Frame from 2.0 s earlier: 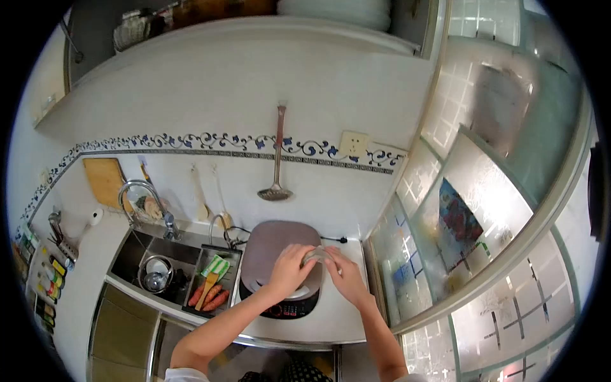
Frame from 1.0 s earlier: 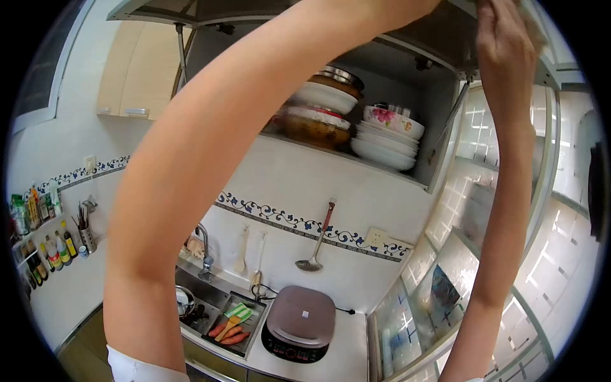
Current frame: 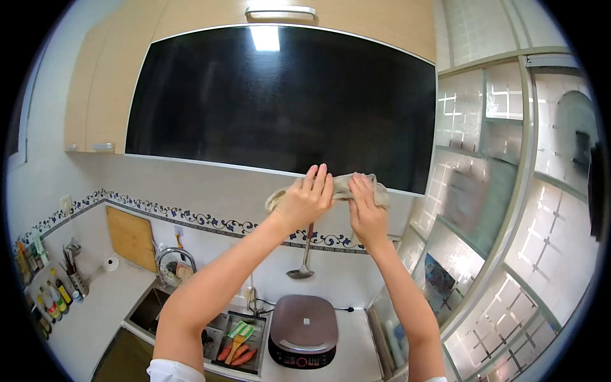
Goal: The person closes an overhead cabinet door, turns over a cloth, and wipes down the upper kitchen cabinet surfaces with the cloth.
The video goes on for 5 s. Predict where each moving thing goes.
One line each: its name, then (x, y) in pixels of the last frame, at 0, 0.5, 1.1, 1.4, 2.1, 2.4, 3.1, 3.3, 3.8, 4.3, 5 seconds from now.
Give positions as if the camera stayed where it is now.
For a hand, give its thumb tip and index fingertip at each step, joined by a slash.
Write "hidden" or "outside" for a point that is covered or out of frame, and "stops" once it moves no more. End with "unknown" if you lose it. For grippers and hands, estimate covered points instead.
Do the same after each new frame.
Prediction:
grey-beige cloth: (338, 189) (360, 174) (387, 100) (389, 105) (399, 75) (400, 69) (402, 98) (402, 106) (406, 120) (395, 121) (397, 97)
left hand: (331, 196)/(326, 174) (335, 173)/(348, 165) (373, 102)/(375, 86) (384, 106)/(387, 84) (396, 75)/(397, 54) (399, 69)/(401, 50) (397, 94)/(402, 74) (397, 106)/(401, 84) (401, 117)/(405, 95) (395, 115)/(401, 94) (395, 90)/(396, 68)
right hand: (351, 200)/(352, 180) (373, 176)/(378, 148) (399, 99)/(397, 82) (393, 107)/(402, 86) (401, 73)/(414, 56) (404, 66)/(415, 50) (406, 96)/(417, 77) (405, 106)/(416, 86) (420, 116)/(430, 99) (398, 129)/(406, 106) (402, 99)/(409, 76)

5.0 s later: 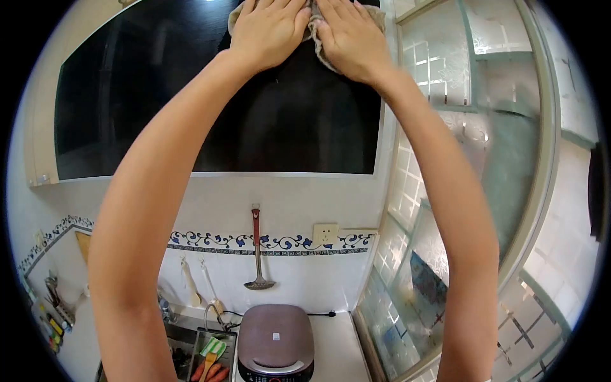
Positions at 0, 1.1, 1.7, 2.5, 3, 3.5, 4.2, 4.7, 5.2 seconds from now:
grey-beige cloth: (312, 24) (316, 14) (312, 49) (294, 108) (267, 109) (252, 74) (250, 34) (252, 8) outside
left hand: (306, 14)/outside (307, 8)/outside (307, 43)/(311, 13) (290, 107)/(294, 70) (260, 107)/(264, 68) (243, 71)/(247, 38) (243, 36)/(238, 5) (243, 6)/outside outside
right hand: (318, 22)/outside (323, 11)/outside (320, 51)/(324, 15) (304, 113)/(309, 69) (277, 116)/(278, 70) (261, 76)/(259, 38) (259, 36)/outside (257, 5)/outside outside

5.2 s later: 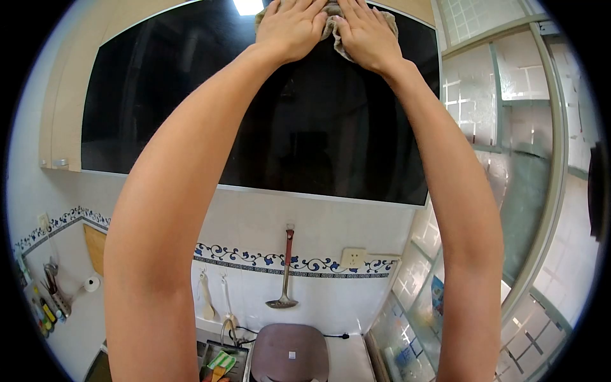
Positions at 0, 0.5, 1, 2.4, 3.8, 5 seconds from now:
grey-beige cloth: (330, 19) (321, 22) (306, 31) (268, 41) (250, 32) (218, 114)
left hand: (324, 21)/outside (313, 21)/outside (297, 31)/(296, 5) (258, 38)/(262, 12) (239, 31)/(245, 6) (213, 115)/(215, 82)
right hand: (337, 22)/outside (328, 23)/outside (312, 33)/(321, 3) (269, 39)/(276, 9) (255, 31)/(260, 2) (224, 122)/(227, 84)

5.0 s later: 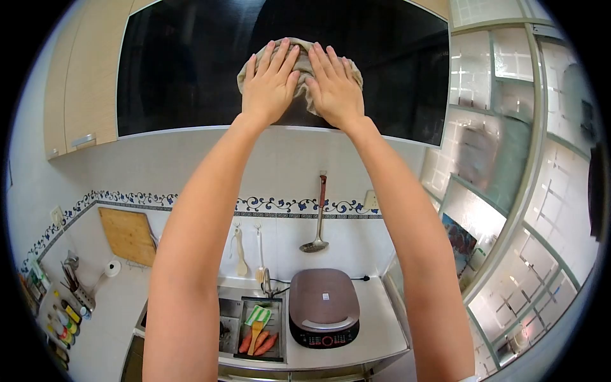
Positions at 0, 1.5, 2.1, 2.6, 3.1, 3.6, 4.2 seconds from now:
grey-beige cloth: (301, 73) (282, 98) (266, 79) (254, 65) (245, 50) (238, 48) hidden
right hand: (308, 79)/(310, 51) (289, 115)/(286, 79) unknown

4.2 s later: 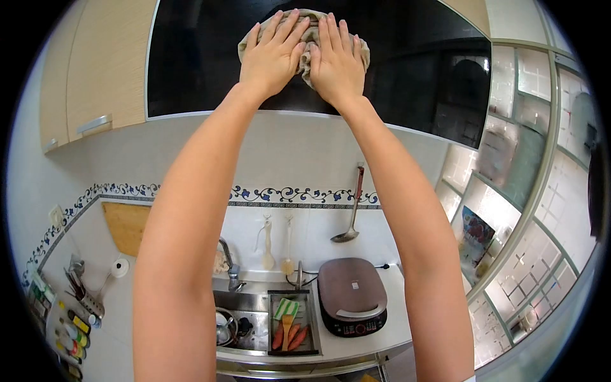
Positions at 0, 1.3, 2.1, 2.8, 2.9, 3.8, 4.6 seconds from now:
grey-beige cloth: hidden (307, 11) outside outside (301, 5) (281, 4) outside

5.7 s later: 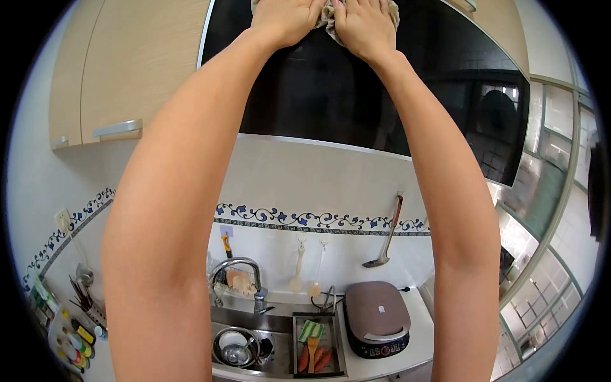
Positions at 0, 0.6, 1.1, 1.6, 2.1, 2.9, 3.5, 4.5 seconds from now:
grey-beige cloth: (327, 12) (308, 25) (295, 13) outside outside (272, 23) (261, 54) (260, 87)
left hand: (322, 1)/outside (302, 18)/outside unknown
right hand: (336, 2)/outside (316, 19)/outside (303, 7)/outside outside outside unknown

